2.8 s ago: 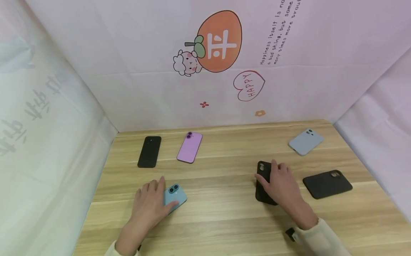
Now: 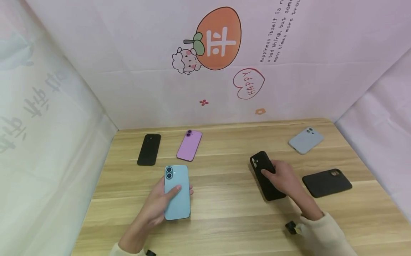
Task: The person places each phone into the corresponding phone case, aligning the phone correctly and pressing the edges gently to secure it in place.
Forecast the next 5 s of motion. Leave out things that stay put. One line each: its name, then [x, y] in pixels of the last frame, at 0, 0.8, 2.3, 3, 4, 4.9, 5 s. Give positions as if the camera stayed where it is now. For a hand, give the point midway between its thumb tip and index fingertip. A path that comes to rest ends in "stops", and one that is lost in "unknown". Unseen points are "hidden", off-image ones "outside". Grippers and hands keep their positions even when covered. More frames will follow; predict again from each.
light blue phone: [177, 192] [196, 193] [209, 198] [215, 204] [213, 205] [216, 209] [216, 209]
black phone case: [267, 176] [254, 167] [216, 177] [212, 181] [212, 187] [216, 193] [216, 193]
left hand: [184, 178] [202, 178] [204, 168] [211, 170] [210, 173] [217, 177] [218, 177]
right hand: [267, 169] [254, 159] [217, 166] [213, 169] [227, 161] [224, 163] [223, 164]

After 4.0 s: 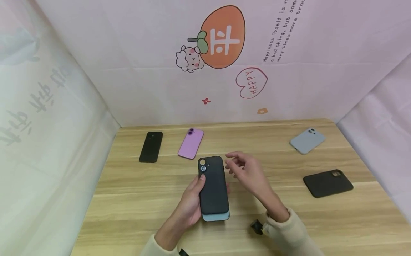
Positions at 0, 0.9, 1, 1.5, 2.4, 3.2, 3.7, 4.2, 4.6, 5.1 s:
light blue phone: [215, 203] [218, 207] [218, 207] [218, 206] [218, 201] [221, 204] stops
black phone case: [213, 185] [217, 191] [217, 191] [217, 194] [218, 199] [221, 204] stops
left hand: [212, 172] [219, 175] [220, 175] [220, 177] [223, 182] [226, 186] [227, 189] [228, 191] stops
right hand: [229, 159] [226, 162] [225, 162] [224, 165] [223, 168] [219, 173] stops

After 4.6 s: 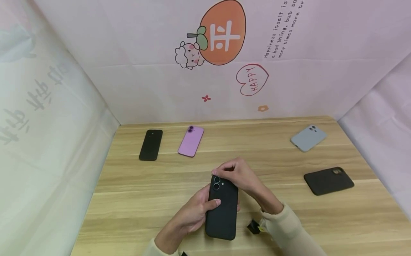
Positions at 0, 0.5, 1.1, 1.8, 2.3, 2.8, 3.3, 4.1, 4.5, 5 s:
light blue phone: [222, 206] [221, 205] [220, 205] [220, 203] [222, 198] [215, 191] [216, 188] [213, 184] [209, 179] [209, 185]
black phone case: [222, 206] [221, 205] [220, 205] [220, 203] [222, 198] [215, 191] [216, 188] [213, 184] [209, 179] [209, 185]
left hand: [229, 192] [228, 191] [228, 193] [228, 190] [224, 188] [216, 180] [216, 178] [212, 176] [208, 171] [210, 173]
right hand: [217, 175] [217, 174] [216, 176] [218, 174] [219, 170] [224, 165] [227, 164] [225, 169] [221, 174] [220, 179]

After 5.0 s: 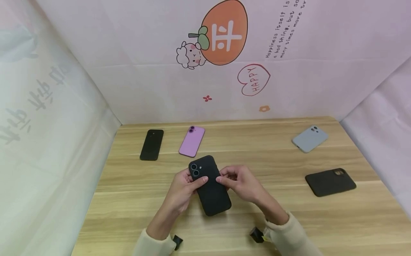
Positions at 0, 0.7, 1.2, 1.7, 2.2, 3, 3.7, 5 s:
light blue phone: [209, 185] [204, 177] [207, 180] [208, 177] [206, 174] [213, 187] [213, 182] [208, 174]
black phone case: [209, 185] [204, 177] [207, 180] [208, 177] [206, 174] [213, 187] [213, 182] [208, 174]
left hand: [210, 173] [203, 166] [204, 165] [203, 161] [202, 160] [210, 175] [207, 169] [199, 163]
right hand: [221, 180] [218, 179] [222, 180] [225, 177] [226, 178] [232, 187] [235, 176] [226, 186]

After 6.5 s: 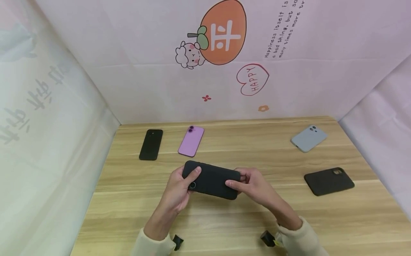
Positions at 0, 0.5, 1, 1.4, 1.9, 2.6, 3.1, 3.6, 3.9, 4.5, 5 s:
light blue phone: [211, 180] [218, 188] [218, 184] [224, 172] [230, 173] [233, 176] stops
black phone case: [211, 180] [218, 188] [218, 184] [224, 172] [230, 173] [233, 176] stops
left hand: [204, 167] [217, 175] [216, 168] [219, 171] [225, 174] [227, 176] [228, 176] [230, 178] [231, 178] [225, 166] [209, 152]
right hand: [231, 185] [227, 187] [228, 183] [233, 174] [238, 177] [244, 181] [245, 181] [245, 181] [246, 181] [259, 174] [299, 173]

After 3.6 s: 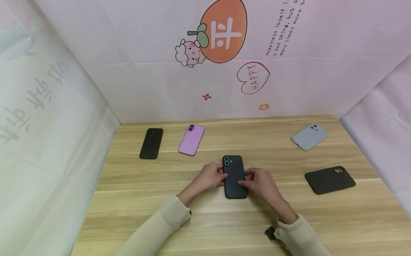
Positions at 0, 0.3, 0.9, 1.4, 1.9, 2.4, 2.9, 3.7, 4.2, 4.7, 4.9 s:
black phone case: [330, 180] [330, 180] [330, 180] [330, 180] [330, 180] [328, 176] [326, 171] [325, 171] [321, 169] [319, 168] [316, 167]
left hand: [230, 177] [231, 177] [225, 165] [209, 151] [194, 143] [193, 139] [195, 141] [195, 142] [194, 139] stops
right hand: [246, 180] [247, 180] [259, 173] [300, 171] [334, 186] [336, 175] [332, 169] [332, 173] [331, 170] [329, 167] [326, 168]

